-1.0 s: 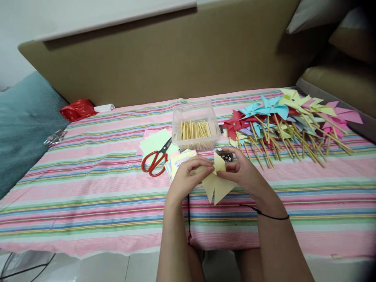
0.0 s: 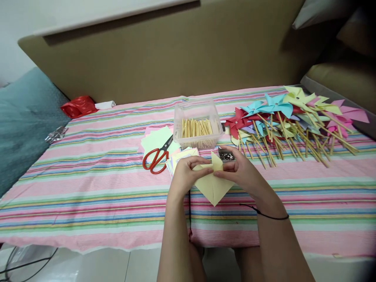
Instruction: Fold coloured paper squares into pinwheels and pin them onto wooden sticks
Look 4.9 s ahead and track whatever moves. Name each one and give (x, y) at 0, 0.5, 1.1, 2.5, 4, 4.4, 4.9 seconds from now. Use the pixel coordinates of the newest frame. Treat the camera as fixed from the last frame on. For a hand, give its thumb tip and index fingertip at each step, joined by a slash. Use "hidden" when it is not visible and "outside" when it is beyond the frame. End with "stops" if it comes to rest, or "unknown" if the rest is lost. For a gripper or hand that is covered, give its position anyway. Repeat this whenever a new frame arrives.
yellow pinwheel paper: (213, 181) (213, 182) (214, 181) (211, 165) (212, 162) stops
left hand: (215, 170)/(211, 164) (216, 171)/(210, 164) (217, 172)/(209, 163) (212, 155)/(196, 146) (213, 157)/(199, 149) (212, 158)/(196, 147) (214, 160)/(197, 146)
right hand: (214, 171)/(219, 147) (213, 172)/(219, 147) (212, 172)/(217, 150) (214, 159)/(226, 144) (215, 157)/(231, 143) stops

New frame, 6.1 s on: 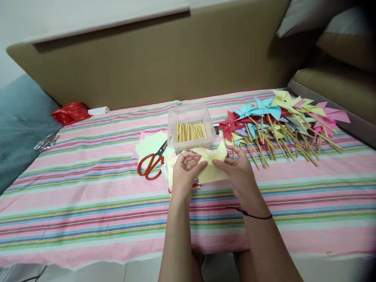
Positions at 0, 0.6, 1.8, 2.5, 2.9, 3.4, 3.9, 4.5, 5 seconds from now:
yellow pinwheel paper: (211, 163) (209, 166) (205, 165) (206, 170) (199, 163) (190, 158) (191, 158) (195, 156) (199, 154)
left hand: (208, 161)/(196, 156) (210, 163)/(196, 161) (208, 162)/(189, 159) (209, 166)/(190, 157) (196, 159)/(180, 157) (186, 155)/(170, 157) (188, 154)/(171, 158) (196, 156)/(177, 157) (199, 156)/(179, 157)
right hand: (213, 159)/(226, 147) (210, 162)/(223, 148) (207, 162)/(221, 145) (207, 166)/(219, 149) (222, 151)/(225, 144) (200, 168)/(196, 163) (201, 170)/(199, 165) (204, 164)/(200, 164) (204, 159)/(206, 156)

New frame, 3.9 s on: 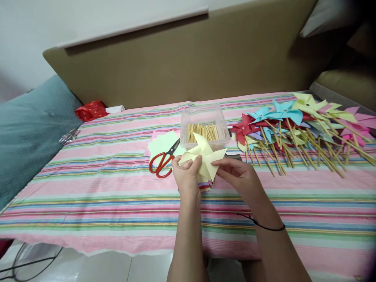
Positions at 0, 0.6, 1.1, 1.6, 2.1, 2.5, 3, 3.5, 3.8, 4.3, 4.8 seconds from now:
yellow pinwheel paper: (204, 157) (209, 156) (213, 154) (215, 154) (216, 154) (217, 154) (216, 155) (217, 155) (219, 156) (229, 171) (231, 174)
left hand: (202, 154)/(183, 157) (210, 156)/(190, 156) (214, 156)/(192, 156) (215, 156)/(193, 156) (216, 157)/(194, 156) (217, 157)/(195, 155) (215, 156)/(193, 156) (217, 157)/(194, 157) (219, 158)/(196, 155) (229, 170)/(212, 156) (231, 173)/(211, 157)
right hand: (215, 171)/(213, 165) (218, 165)/(214, 164) (218, 159)/(221, 157) (220, 159)/(220, 158) (220, 159)/(221, 160) (221, 160)/(221, 160) (219, 160)/(223, 156) (221, 158)/(243, 144) (221, 159)/(243, 144) (229, 173)/(239, 150) (232, 172)/(240, 149)

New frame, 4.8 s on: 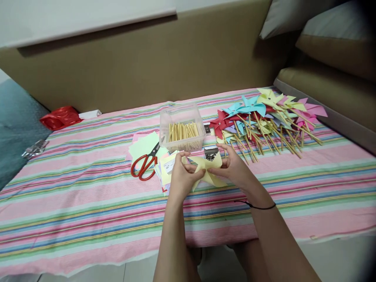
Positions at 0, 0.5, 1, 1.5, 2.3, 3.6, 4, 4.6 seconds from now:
yellow pinwheel paper: (209, 169) (176, 159) (179, 158) (179, 159) (187, 160) (196, 157) stops
small metal pin: hidden hidden hidden (221, 171) hidden (203, 163) stops
left hand: (207, 168)/(190, 155) (175, 158)/(156, 152) (177, 158)/(159, 155) (178, 157)/(160, 154) (186, 158)/(166, 154) (199, 161)/(179, 155) (202, 162)/(182, 154) (202, 162)/(182, 155)
right hand: (209, 167)/(216, 145) (216, 155)/(213, 158) (214, 156)/(212, 161) (224, 169)/(224, 173) (220, 176)/(216, 179) (204, 164)/(205, 164) stops

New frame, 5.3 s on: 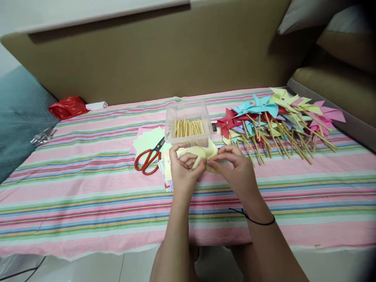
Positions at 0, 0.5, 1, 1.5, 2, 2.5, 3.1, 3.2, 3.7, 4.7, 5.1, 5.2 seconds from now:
yellow pinwheel paper: (202, 154) (202, 154) (203, 156) (207, 154) (209, 156) (208, 155) (210, 157) (210, 157) (185, 159) (161, 164) stops
left hand: (207, 160)/(185, 148) (207, 160)/(185, 149) (208, 161)/(186, 153) (207, 159)/(183, 150) (207, 161)/(185, 149) (207, 159)/(185, 148) (213, 163)/(191, 147) (211, 164)/(191, 147) (183, 157)/(167, 152) (152, 160)/(144, 154) stops
right hand: (209, 160)/(210, 161) (208, 159)/(210, 161) (208, 160)/(210, 161) (209, 159)/(231, 131) (208, 163)/(234, 129) (210, 161)/(233, 130) (211, 162)/(226, 139) (211, 162)/(224, 140) (222, 153)/(233, 137) (181, 134)/(183, 131) (187, 135)/(191, 132) (187, 128)/(191, 126)

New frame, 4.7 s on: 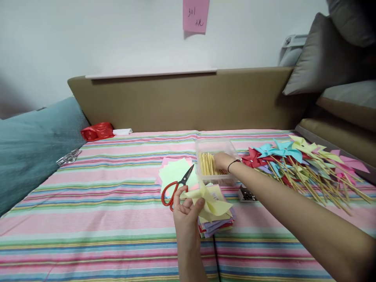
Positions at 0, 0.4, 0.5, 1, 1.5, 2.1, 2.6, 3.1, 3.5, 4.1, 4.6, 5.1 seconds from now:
yellow pinwheel paper: (207, 201) (208, 201) (209, 200) (216, 198) (234, 203) (234, 209) (230, 210) (229, 213) (228, 217) stops
wooden stick: hidden hidden (219, 163) (230, 175) (241, 201) (246, 206) (242, 210) (243, 212) (240, 213) (241, 214) (241, 216) (243, 221)
left hand: (203, 197)/(185, 187) (203, 196)/(186, 187) (204, 196)/(187, 186) (214, 194)/(195, 182) (233, 199)/(211, 177) (236, 205)/(211, 181) (232, 204)/(210, 182) (228, 202)/(209, 182) (226, 200)/(208, 185) (225, 199)/(209, 185) (228, 204)/(211, 188) (232, 207)/(210, 186)
right hand: (208, 166)/(209, 162) (213, 167)/(216, 164) (214, 160)/(217, 158) (243, 174)/(237, 180) (250, 210)/(244, 212) (258, 213)/(251, 223) (258, 216)/(251, 229) (260, 218)/(252, 231) (258, 221)/(249, 233) (260, 222)/(251, 235) (259, 225)/(247, 234) (258, 231)/(248, 241)

